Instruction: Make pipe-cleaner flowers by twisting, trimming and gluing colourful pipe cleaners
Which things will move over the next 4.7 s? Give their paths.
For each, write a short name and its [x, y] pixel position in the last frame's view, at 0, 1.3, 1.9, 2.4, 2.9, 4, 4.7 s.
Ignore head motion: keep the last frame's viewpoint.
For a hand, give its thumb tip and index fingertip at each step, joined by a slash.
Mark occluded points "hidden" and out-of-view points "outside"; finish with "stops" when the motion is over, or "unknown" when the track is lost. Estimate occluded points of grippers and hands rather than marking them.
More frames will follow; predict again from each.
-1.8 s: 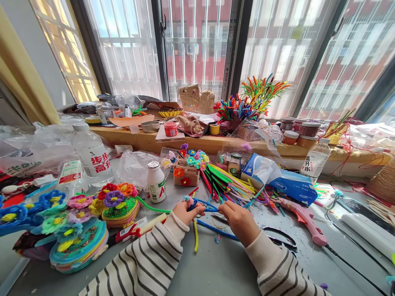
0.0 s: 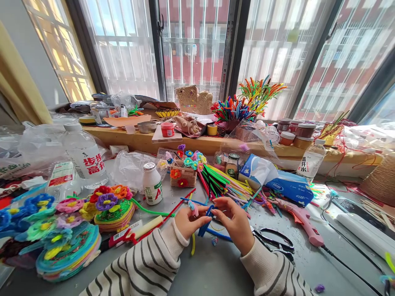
left hand: [211, 220]/[211, 210] [208, 213]/[204, 210] [208, 214]/[203, 213] [211, 218]/[207, 214] [213, 223]/[207, 216] [213, 227]/[213, 223] [212, 223]/[213, 226]
right hand: [214, 212]/[214, 204] [209, 217]/[209, 215] [212, 218]/[213, 216] [212, 216]/[213, 215] [213, 217]/[213, 205] [216, 215]/[212, 208] [213, 215]/[207, 209]

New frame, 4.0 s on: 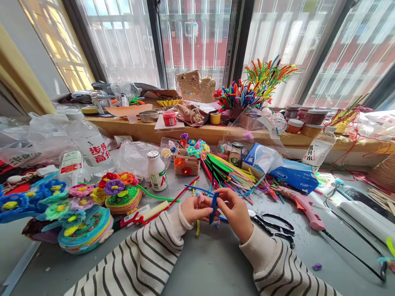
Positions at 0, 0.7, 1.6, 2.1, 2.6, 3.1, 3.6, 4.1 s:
folded blue pipe cleaner bunch: [214, 208] [209, 210] [213, 212] [213, 211] [205, 198] [192, 186] [204, 195] [200, 192]
blue pipe cleaner: [222, 220] [222, 220] [222, 220] [222, 220] [222, 220] [215, 213] [225, 192] [224, 191]
left hand: [215, 211]/[215, 208] [215, 208]/[216, 210] [217, 220]/[220, 215] [217, 210]/[219, 212] [210, 197]/[212, 198] [197, 188]/[196, 186] [212, 204]/[208, 198] [211, 201]/[204, 194]
right hand: [218, 200]/[214, 195] [215, 201]/[209, 195] [219, 202]/[212, 198] [219, 201]/[212, 198] [217, 202]/[208, 192] [221, 217]/[219, 216] [232, 184]/[230, 181] [234, 183]/[228, 184]

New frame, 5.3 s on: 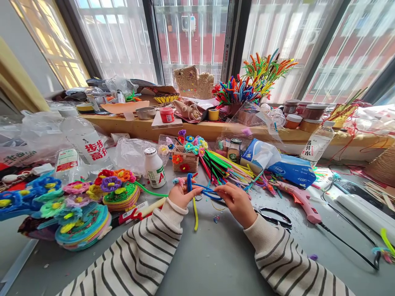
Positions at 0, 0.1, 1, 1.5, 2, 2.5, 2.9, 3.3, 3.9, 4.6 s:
folded blue pipe cleaner bunch: [189, 183] [187, 183] [189, 184] [200, 188] [209, 199] [210, 202] stops
blue pipe cleaner: [210, 193] [208, 191] [208, 191] [218, 191] hidden hidden hidden hidden hidden hidden
left hand: [202, 189]/[193, 183] [200, 188]/[190, 182] [204, 190]/[192, 185] [211, 198]/[204, 190] [215, 206]/[212, 199] [218, 210]/[218, 205] [219, 212]/[219, 213] [215, 203]/[221, 212] [219, 216]/[223, 216] [219, 209]/[222, 222]
right hand: [219, 192]/[214, 191] [216, 197]/[213, 189] [221, 190]/[218, 186] [233, 183]/[224, 177] [218, 197]/[215, 190] [218, 197]/[216, 190] [220, 196]/[210, 192] [218, 198]/[211, 196] [218, 197]/[209, 197] [217, 199]/[208, 199]

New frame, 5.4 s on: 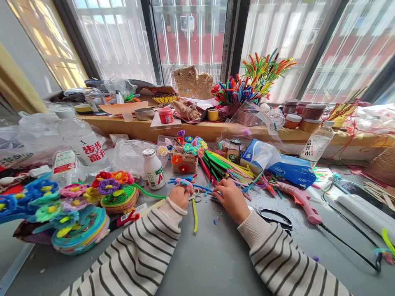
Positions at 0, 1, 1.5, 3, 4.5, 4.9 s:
folded blue pipe cleaner bunch: [188, 189] [184, 190] [190, 196] [211, 197] [206, 195] [204, 196]
left hand: [189, 188]/[192, 194] [187, 177]/[193, 187] [196, 184]/[199, 195] [212, 204]/[213, 210] [212, 198]/[208, 211] [209, 201]/[209, 210]
right hand: [214, 193]/[213, 193] [223, 194]/[220, 196] [219, 202]/[214, 198] [223, 195]/[218, 193] [216, 200]/[209, 189] [215, 202]/[204, 192]

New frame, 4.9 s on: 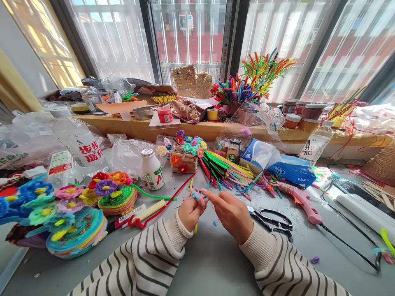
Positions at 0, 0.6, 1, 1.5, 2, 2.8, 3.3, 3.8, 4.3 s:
folded blue pipe cleaner bunch: [204, 197] [206, 198] [208, 199] [208, 201] [209, 204] [207, 201] [198, 204] [203, 198] [207, 196]
red pipe cleaner: [170, 199] [170, 199] [170, 199] [170, 199] [170, 199] [170, 199] [170, 199] [205, 181] [211, 189]
green pipe cleaner: [152, 197] [152, 197] [152, 197] [152, 197] [152, 197] [152, 197] [139, 193] [150, 186] [162, 190]
left hand: [209, 202]/[209, 211] [206, 204]/[200, 215] [207, 203]/[206, 211] [203, 205]/[208, 204] [207, 205]/[210, 199] [203, 198]/[204, 193] [163, 196]/[163, 198] [189, 193]/[190, 193] [177, 196]/[180, 197]
right hand: [215, 203]/[204, 192] [214, 207]/[199, 196] [214, 205]/[206, 197] [212, 202]/[211, 205] [212, 202]/[211, 208] [214, 199]/[212, 208] [214, 200]/[212, 209] [216, 196]/[214, 205] [219, 194]/[219, 203]

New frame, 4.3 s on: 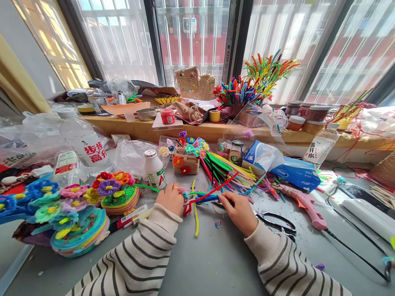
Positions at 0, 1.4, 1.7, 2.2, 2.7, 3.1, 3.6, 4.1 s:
folded blue pipe cleaner bunch: [209, 198] [209, 198] [207, 198] [210, 196] [222, 182] [217, 184] [211, 201] [211, 201]
red pipe cleaner: [213, 191] [215, 190] [240, 205] [253, 228] [210, 179] [195, 186] [190, 190] [190, 190]
green pipe cleaner: [164, 191] [210, 184] [197, 181] [193, 184] stops
left hand: [178, 197]/[181, 198] [191, 192]/[200, 185] [192, 188]/[196, 183] [211, 218]/[208, 222] [181, 185]/[181, 191] [173, 188]/[175, 191] [205, 206]/[211, 211] [205, 206]/[211, 207]
right hand: [221, 196]/[220, 206] [221, 197]/[219, 205] [221, 197]/[219, 205] [223, 195]/[222, 203] [236, 184]/[233, 189] [233, 188]/[230, 193] [218, 203]/[214, 207] [217, 203]/[213, 206]

